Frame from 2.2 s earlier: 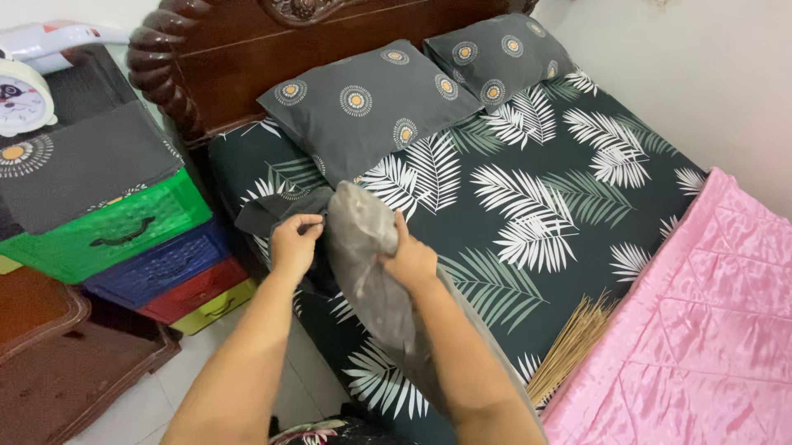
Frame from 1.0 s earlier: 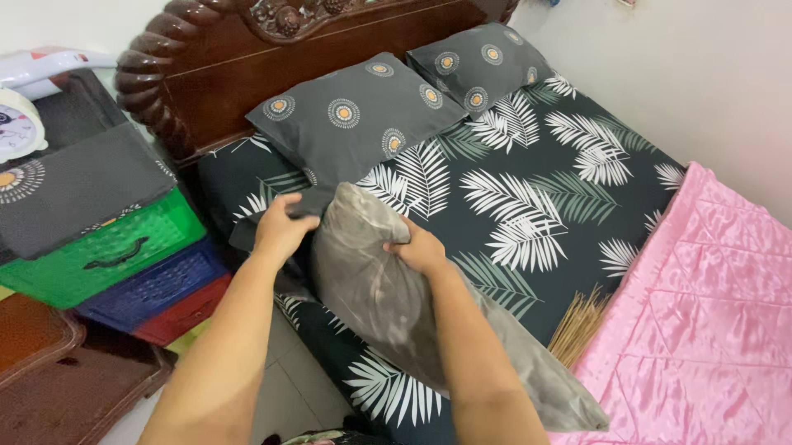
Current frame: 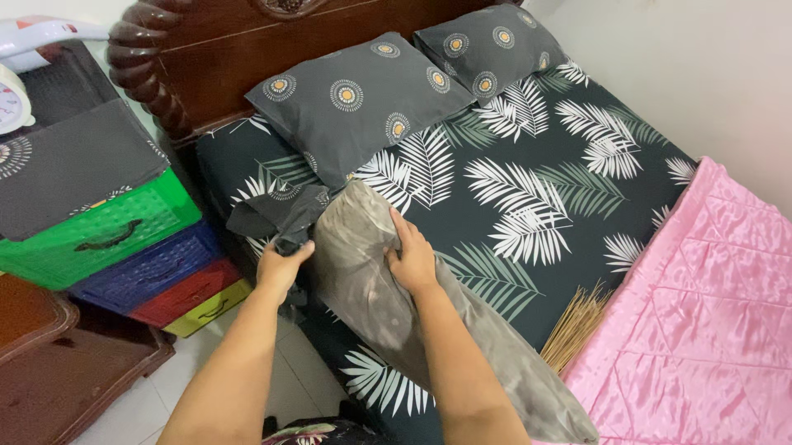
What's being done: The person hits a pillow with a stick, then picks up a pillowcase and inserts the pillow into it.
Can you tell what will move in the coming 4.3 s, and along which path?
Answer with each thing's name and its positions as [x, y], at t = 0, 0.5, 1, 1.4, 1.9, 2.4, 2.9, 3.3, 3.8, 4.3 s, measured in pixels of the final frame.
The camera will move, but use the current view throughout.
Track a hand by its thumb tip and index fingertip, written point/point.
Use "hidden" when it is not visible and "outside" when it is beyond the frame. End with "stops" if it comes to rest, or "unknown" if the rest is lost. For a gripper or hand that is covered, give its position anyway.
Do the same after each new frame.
mottled grey pillow: [415, 321] [429, 338] [443, 347] [431, 339] [427, 339] [419, 341] [425, 346] [442, 332] [451, 323] [449, 297]
dark grey patterned pillowcase: [280, 222] [291, 218] [373, 219] [395, 225] [389, 224] [397, 216] [432, 214] [459, 213] [469, 205] [461, 202]
left hand: [302, 243]/[289, 246] [336, 205]/[334, 216] [456, 240]/[443, 235] [427, 267]/[416, 240] [382, 266]/[384, 246] [389, 259]/[392, 237] [426, 268]/[422, 244] [430, 252]/[429, 225] [473, 248]/[471, 203] [469, 228]/[462, 228]
right hand: [387, 253]/[393, 208] [386, 276]/[368, 239] [417, 263]/[423, 231] [422, 261]/[441, 255] [419, 300]/[451, 268] [439, 276]/[450, 284] [473, 273]/[482, 280] [497, 260]/[513, 270] [476, 253]/[504, 240] [488, 248]/[526, 219]

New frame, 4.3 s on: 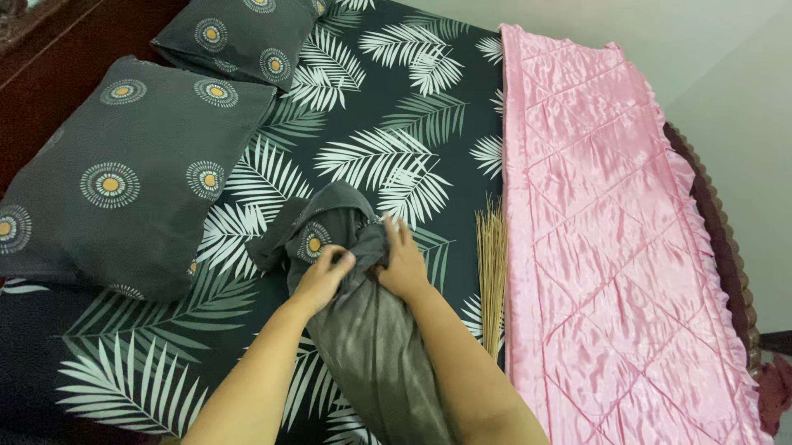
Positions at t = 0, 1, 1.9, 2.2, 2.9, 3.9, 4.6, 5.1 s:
mottled grey pillow: [374, 346] [339, 332] [361, 353] [360, 353] [368, 374] [361, 365] [403, 289] [387, 295]
dark grey patterned pillowcase: [324, 232] [303, 224] [319, 250] [318, 249] [303, 250] [302, 271] [303, 193] [284, 218]
left hand: [349, 258]/[344, 254] [309, 199]/[287, 178] [304, 310]/[309, 309] [295, 300]/[290, 284] [323, 290]/[333, 256] [353, 327]/[320, 302] [333, 312]/[289, 276] [296, 278]/[280, 258]
right hand: [381, 263]/[398, 213] [341, 273]/[354, 223] [387, 257]/[392, 258] [378, 258]/[385, 259] [349, 302]/[353, 282] [372, 323]/[379, 327] [408, 232]/[418, 240] [323, 291]/[337, 293]

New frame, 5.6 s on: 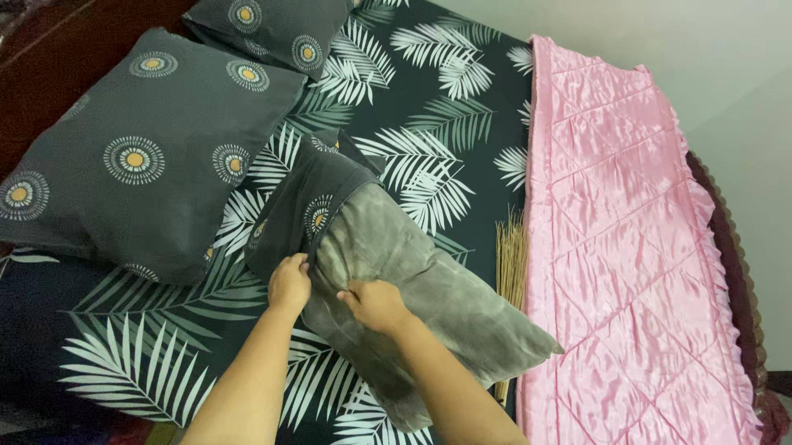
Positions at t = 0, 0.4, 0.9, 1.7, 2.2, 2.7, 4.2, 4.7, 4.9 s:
mottled grey pillow: [408, 297] [411, 295] [394, 308] [339, 334] [334, 339] [339, 338] [340, 367] [335, 345] [329, 343]
dark grey patterned pillowcase: [309, 204] [305, 212] [297, 218] [270, 211] [294, 228] [309, 231] [313, 270] [315, 232] [305, 231]
left hand: [306, 263]/[305, 253] [282, 290]/[285, 283] [259, 305]/[261, 298] [247, 252]/[241, 226] [327, 286]/[324, 261] [286, 275]/[291, 249] [302, 223]/[289, 217] [310, 228]/[275, 182] [326, 295]/[311, 256]
right hand: [339, 294]/[351, 297] [354, 279]/[365, 277] [359, 240]/[388, 217] [262, 283]/[284, 242] [315, 246]/[328, 229] [338, 257]/[351, 240] [315, 286]/[321, 253] [331, 259]/[348, 229] [315, 265]/[326, 235]

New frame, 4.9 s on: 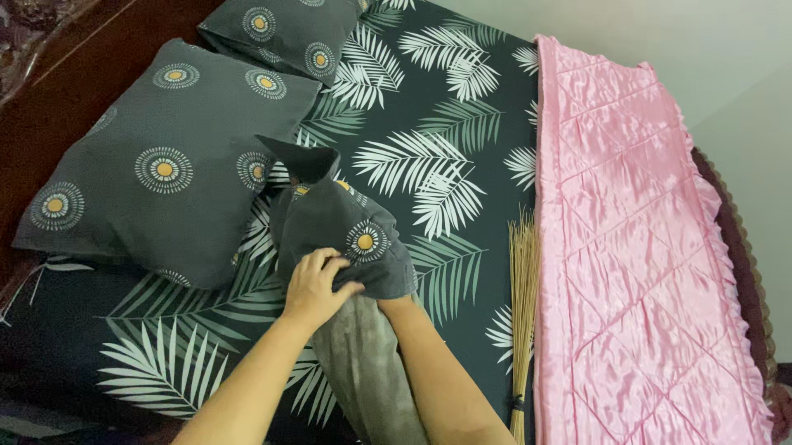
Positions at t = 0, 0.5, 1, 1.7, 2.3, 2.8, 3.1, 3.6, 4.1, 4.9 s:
mottled grey pillow: [368, 340] [358, 336] [360, 346] [356, 343] [371, 352] [382, 363] [389, 373] [390, 376] [410, 358] [418, 356]
dark grey patterned pillowcase: [340, 235] [326, 230] [323, 234] [324, 235] [327, 243] [327, 243] [337, 250] [357, 263] [397, 247] [387, 248]
left hand: [362, 295]/[347, 259] [320, 265]/[319, 223] [338, 267]/[351, 247] [293, 269]/[303, 245] [370, 291]/[327, 238] [364, 240]/[358, 228] [384, 253]/[384, 243] [426, 287]/[418, 276] [414, 309]/[398, 259] [400, 318]/[389, 300]
right hand: [351, 267]/[360, 238] [348, 261]/[343, 249] [321, 278]/[322, 251] [319, 262]/[326, 232] [340, 274]/[339, 239] [355, 305]/[367, 281] [359, 309]/[367, 287] [375, 285]/[383, 270] [409, 293]/[404, 280] [436, 301]/[427, 291]

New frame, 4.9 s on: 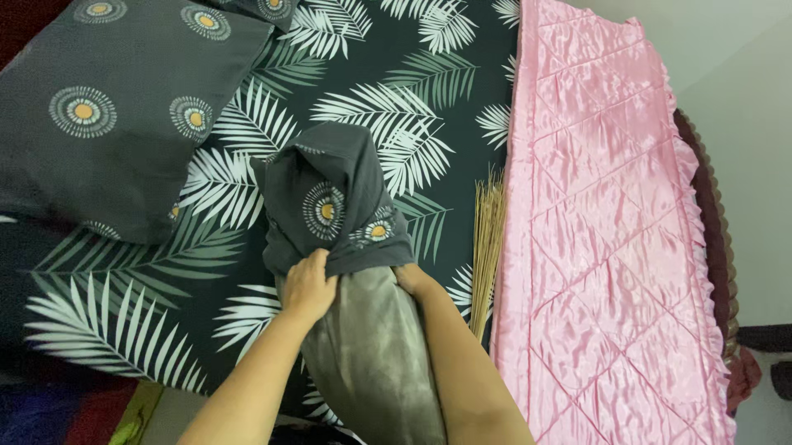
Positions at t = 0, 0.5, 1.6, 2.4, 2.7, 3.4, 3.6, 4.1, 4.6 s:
mottled grey pillow: [365, 315] [315, 327] [244, 374] [364, 267] [363, 275] [345, 285] [343, 275] [329, 266] [335, 269]
dark grey patterned pillowcase: [332, 204] [276, 210] [154, 271] [305, 175] [297, 184] [284, 161] [288, 153] [278, 152] [279, 159]
left hand: [336, 273]/[327, 254] [270, 286]/[250, 256] [217, 340]/[203, 296] [310, 284]/[296, 257] [330, 270]/[282, 214] [289, 222]/[252, 181] [287, 211]/[259, 160] [293, 185]/[288, 167] [314, 194]/[308, 179]
right hand: [385, 261]/[379, 252] [346, 268]/[376, 244] [312, 315]/[345, 309] [367, 274]/[395, 283] [332, 294]/[359, 291] [298, 247]/[338, 193] [320, 248]/[329, 199] [292, 222]/[308, 180] [312, 225]/[314, 201]

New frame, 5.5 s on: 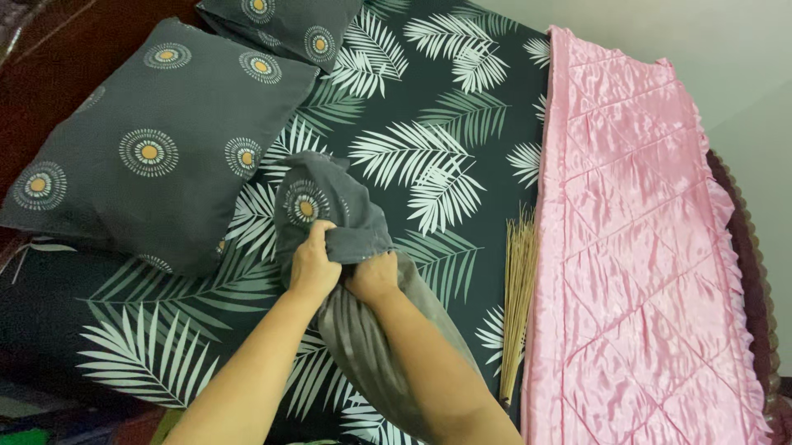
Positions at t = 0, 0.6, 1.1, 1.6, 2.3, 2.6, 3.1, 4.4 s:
mottled grey pillow: [377, 321] [383, 319] [377, 312] [381, 314] [368, 322] [365, 328] [375, 327] [392, 331]
dark grey patterned pillowcase: [328, 216] [332, 222] [338, 221] [336, 228] [307, 232] [295, 229] [325, 229] [340, 231]
left hand: [330, 257]/[333, 227] [339, 291]/[335, 232] [305, 286]/[297, 264] [364, 316]/[330, 268] [346, 266]/[325, 222] [329, 258]/[336, 236] [355, 288]/[363, 254] [385, 311]/[349, 273]
right hand: [346, 270]/[348, 243] [352, 259]/[356, 239] [362, 258]/[365, 242] [363, 258]/[364, 242] [339, 280]/[344, 244] [328, 286]/[330, 252] [354, 259]/[364, 239] [406, 291]/[415, 293]

